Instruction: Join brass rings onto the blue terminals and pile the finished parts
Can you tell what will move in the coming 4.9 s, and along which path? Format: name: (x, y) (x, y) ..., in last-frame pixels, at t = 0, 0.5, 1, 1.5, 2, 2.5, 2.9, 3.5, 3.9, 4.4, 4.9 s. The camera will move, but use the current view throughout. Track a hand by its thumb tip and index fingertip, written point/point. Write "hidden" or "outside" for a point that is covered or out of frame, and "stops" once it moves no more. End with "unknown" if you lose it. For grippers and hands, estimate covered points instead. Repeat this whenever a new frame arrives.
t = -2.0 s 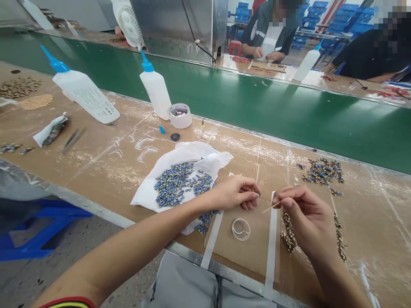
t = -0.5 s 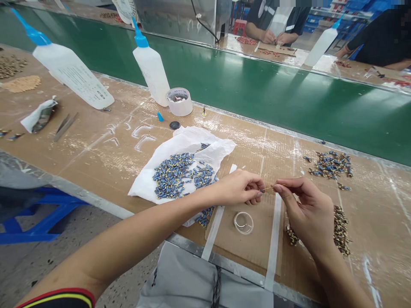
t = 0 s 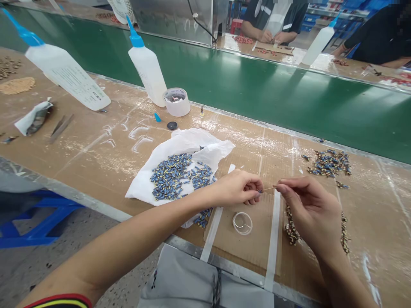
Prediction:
wooden toothpick: (270, 188) (243, 222) stops
blue terminal: (261, 192) (259, 187) (258, 183) (256, 179) (260, 179) (258, 182) (256, 187) (256, 187) (259, 180) (256, 181) (255, 188)
brass ring: hidden hidden hidden (290, 183) (266, 177) (263, 182) (260, 186) (259, 186) (263, 180) (259, 181) (259, 187)
left hand: (257, 196)/(264, 197) (257, 194)/(263, 194) (260, 189)/(260, 189) (259, 181)/(259, 181) (259, 182)/(261, 184) (257, 183)/(256, 186) (251, 185)/(252, 190) (253, 185)/(253, 189) (256, 181)/(256, 184) (255, 183)/(250, 190) (249, 188)/(246, 194)
right hand: (281, 188)/(282, 187) (250, 220)/(245, 226) (312, 188)/(311, 193) (292, 186)/(293, 189) (269, 180)/(269, 178) (264, 186)/(263, 186) (261, 190)/(263, 195) (259, 187)/(261, 192) (263, 182)/(264, 185) (263, 183)/(260, 186) (258, 189)/(258, 196)

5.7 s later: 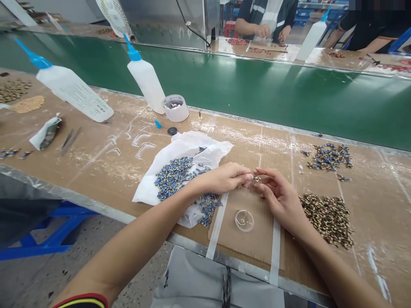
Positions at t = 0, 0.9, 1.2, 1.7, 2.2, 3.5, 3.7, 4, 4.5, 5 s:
wooden toothpick: (245, 218) (245, 218) (245, 218) (245, 218) (245, 218) (245, 219) (245, 217) (268, 195) (269, 182) (268, 182)
blue terminal: (253, 178) (255, 180) (275, 168) hidden hidden hidden hidden hidden hidden hidden
brass ring: (257, 178) (259, 180) (279, 168) hidden hidden hidden hidden hidden hidden hidden
left hand: (254, 180)/(243, 189) (240, 181)/(235, 184) (218, 193)/(217, 186) (218, 187)/(217, 191) (242, 181)/(242, 183) (258, 179)/(257, 180) (257, 183)/(257, 182) (263, 187)/(260, 185) (262, 190)/(259, 189) (261, 190)/(260, 189)
right hand: (259, 184)/(256, 172) (259, 184)/(257, 180) (282, 173)/(279, 170) (343, 155)/(342, 152) (251, 216)/(245, 209) (250, 215)/(246, 226) (248, 213)/(245, 220) (278, 192)/(275, 191) (280, 181)/(278, 178) (278, 182)/(276, 179)

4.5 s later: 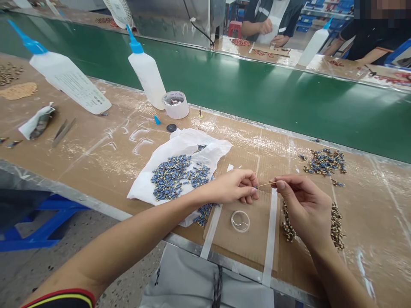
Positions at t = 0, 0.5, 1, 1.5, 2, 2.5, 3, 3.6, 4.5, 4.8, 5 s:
wooden toothpick: (266, 184) (266, 184) (265, 186) (263, 186) (244, 223) (237, 216) stops
blue terminal: (257, 187) (256, 189) (256, 189) (255, 189) (253, 192) (254, 190) (251, 189) (248, 186) (256, 178) stops
left hand: (260, 192)/(257, 190) (258, 192)/(258, 191) (258, 193)/(257, 192) (257, 193)/(256, 192) (257, 193)/(256, 191) (256, 189)/(255, 187) (256, 189)/(251, 185) (251, 185)/(246, 182) (255, 179)/(259, 181) (254, 177)/(255, 182) (253, 177)/(253, 183)
right hand: (278, 184)/(276, 181) (276, 185)/(274, 182) (272, 186)/(271, 184) (271, 188)/(269, 186) (255, 220)/(251, 224) (310, 186)/(305, 187) (292, 185)/(289, 185) (289, 176)/(288, 184) (269, 177)/(262, 175) (265, 177)/(259, 175) (262, 179)/(258, 178)

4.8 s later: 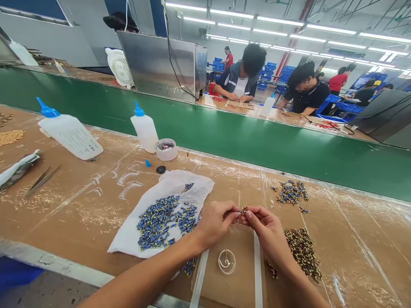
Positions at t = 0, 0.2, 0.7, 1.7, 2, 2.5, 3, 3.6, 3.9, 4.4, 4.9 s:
brass ring: (245, 210) (244, 211) (241, 218) stops
left hand: (239, 214)/(241, 218) (238, 214)/(239, 219) (232, 219)/(234, 225) (235, 219)/(235, 225) (234, 218)/(233, 226) (230, 221)/(232, 228) (229, 221)/(232, 224) (235, 218)/(233, 225) (235, 220)/(232, 227) (230, 222)/(232, 224) (234, 220)/(235, 220)
right hand: (247, 213)/(243, 211) (245, 215)/(242, 214) (241, 220)/(242, 226) (243, 218)/(239, 218) (243, 218)/(238, 217) (242, 218)/(240, 223) (242, 216)/(243, 224) (242, 215)/(240, 218) (241, 216)/(240, 225) (239, 215)/(242, 226) (242, 213)/(240, 220)

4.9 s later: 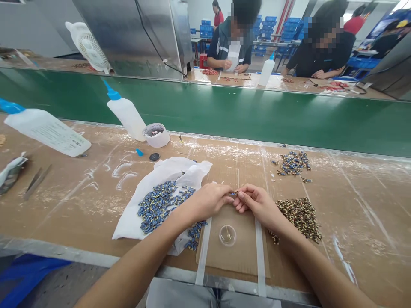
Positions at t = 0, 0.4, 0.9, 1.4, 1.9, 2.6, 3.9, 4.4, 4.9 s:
blue terminal: (233, 194) (283, 169) (282, 182) (288, 166) (257, 193) (242, 199) (238, 203) (238, 203) (238, 199)
brass ring: (236, 193) (287, 167) (287, 181) (291, 165) (262, 193) (247, 199) (240, 203) (240, 203) (240, 199)
left hand: (230, 199)/(232, 198) (193, 188)/(186, 192) (190, 190)/(187, 187) (191, 186)/(189, 187) (242, 200)/(240, 193) (241, 200)/(241, 201) (227, 203)/(230, 211) (232, 204)/(232, 211) (237, 199)/(234, 209)
right hand: (238, 192)/(237, 198) (288, 167)/(281, 167) (290, 180)/(285, 178) (295, 169)/(289, 165) (268, 197)/(262, 195) (251, 204)/(247, 199) (245, 204)/(244, 212) (247, 203)/(245, 210) (242, 200)/(241, 202)

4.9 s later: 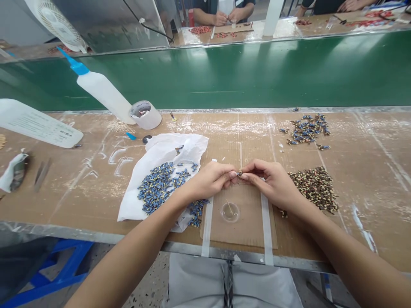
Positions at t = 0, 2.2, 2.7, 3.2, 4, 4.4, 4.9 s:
blue terminal: hidden hidden hidden (175, 181) (195, 206) (201, 211) (207, 223)
left hand: (236, 175)/(234, 186) (174, 184)/(174, 182) (170, 175)/(172, 173) (174, 185)/(178, 180) (192, 202)/(196, 204) (200, 213)/(203, 217) (207, 229)/(212, 218)
right hand: (242, 176)/(241, 178) (346, 145)/(329, 148) (358, 142)/(339, 146) (358, 141)/(339, 144) unknown

